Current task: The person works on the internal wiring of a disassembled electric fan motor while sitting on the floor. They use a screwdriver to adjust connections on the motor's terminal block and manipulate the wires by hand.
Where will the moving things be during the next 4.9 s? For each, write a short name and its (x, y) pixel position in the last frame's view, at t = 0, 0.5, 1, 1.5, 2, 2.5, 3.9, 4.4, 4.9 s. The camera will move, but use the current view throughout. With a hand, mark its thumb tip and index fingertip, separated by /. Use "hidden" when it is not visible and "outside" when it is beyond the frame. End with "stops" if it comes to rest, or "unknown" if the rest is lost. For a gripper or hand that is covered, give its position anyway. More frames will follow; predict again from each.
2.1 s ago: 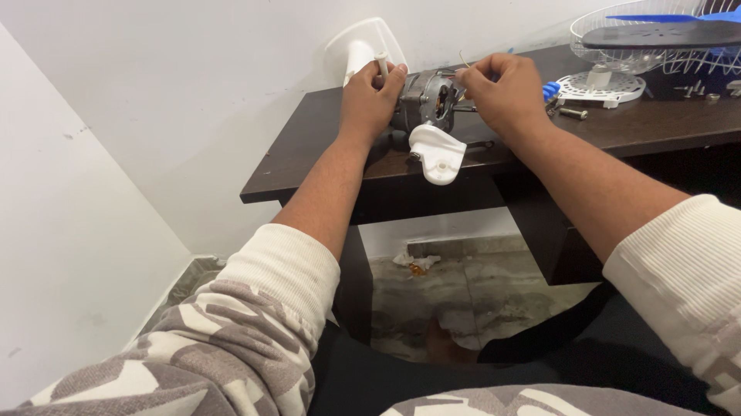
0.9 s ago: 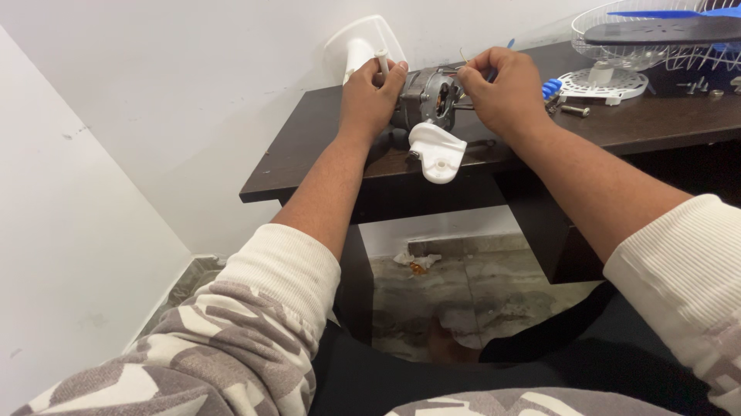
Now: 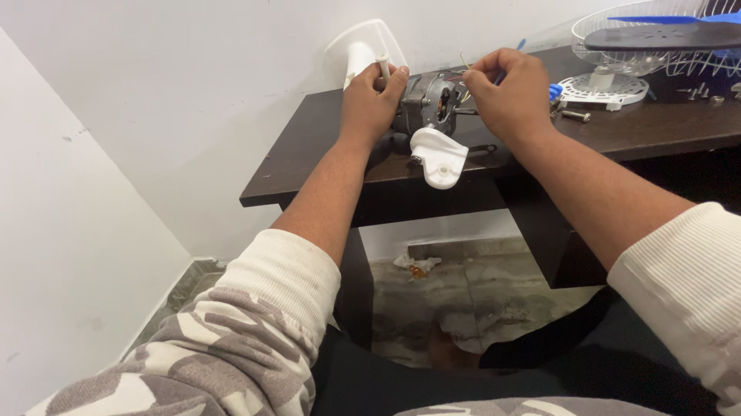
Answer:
long thin metal bolt: (456, 76) (541, 94) (616, 111) (623, 113) stops
small blue screwdriver: (508, 65) hidden hidden hidden (456, 92) (457, 98) (448, 93) hidden hidden
left hand: (404, 70)/(399, 80) (402, 70)/(397, 79) (400, 66)/(392, 85) (407, 65)/(392, 82) (424, 75)/(393, 76) (429, 76)/(404, 86) (422, 76)/(396, 89) stops
right hand: (468, 74)/(475, 80) (547, 54)/(548, 62) (624, 106)/(649, 103) (682, 67)/(656, 41) (475, 96)/(477, 98) (472, 92)/(470, 108) (460, 86)/(461, 103) (457, 83)/(466, 92) (449, 75)/(466, 91)

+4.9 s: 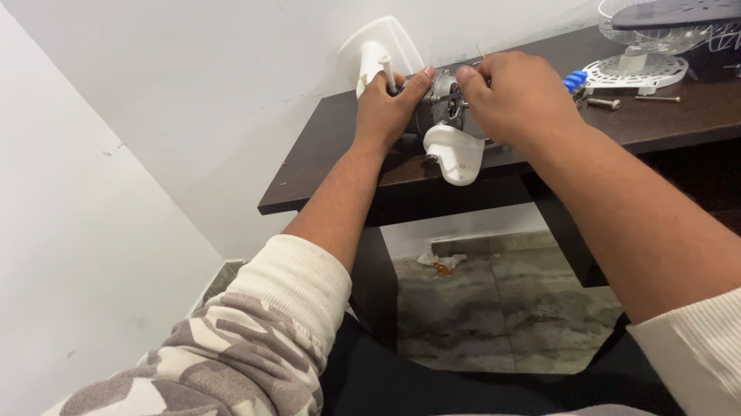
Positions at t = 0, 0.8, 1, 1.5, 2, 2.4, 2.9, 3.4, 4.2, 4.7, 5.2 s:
small blue screwdriver: hidden (464, 90) (456, 97) (458, 101) (460, 105) (462, 108) hidden hidden hidden hidden hidden
right hand: (462, 71)/(481, 86) (466, 82)/(478, 91) (469, 90)/(474, 106) (474, 102)/(462, 98) (461, 90)/(477, 91) (478, 78)/(468, 89) (461, 98)/(444, 77) (467, 92)/(450, 95) (476, 91)/(455, 94) (466, 94)/(450, 86) (476, 92)/(457, 100)

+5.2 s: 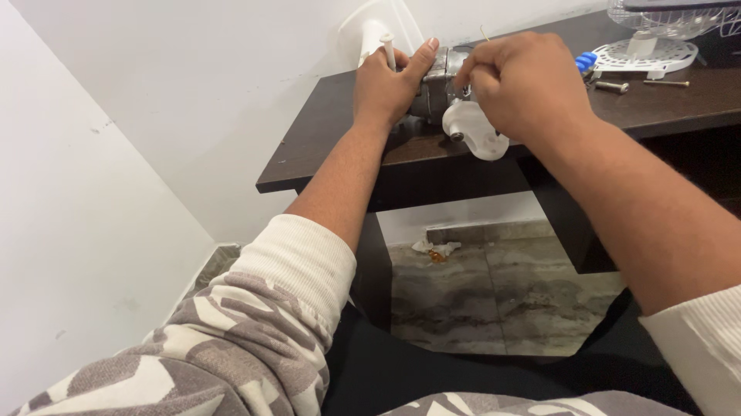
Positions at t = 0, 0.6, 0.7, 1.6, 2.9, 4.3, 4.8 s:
right hand: (485, 73)/(464, 81) (477, 76)/(462, 79) (486, 75)/(467, 76) (478, 73)/(459, 80) (527, 75)/(505, 83) (539, 72)/(539, 65) (470, 84)/(467, 70)

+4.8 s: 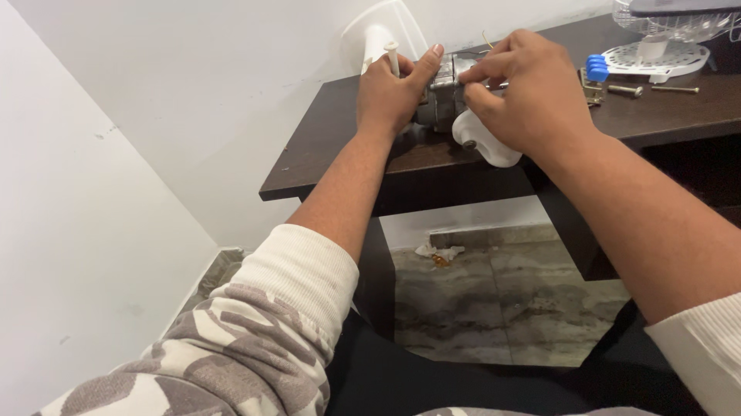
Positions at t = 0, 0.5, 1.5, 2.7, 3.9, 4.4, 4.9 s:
right hand: (473, 89)/(469, 75) (490, 71)/(469, 66) (463, 89)/(474, 78) (452, 94)/(478, 84) (452, 91)/(471, 74) (460, 87)/(473, 72) (454, 88)/(469, 75)

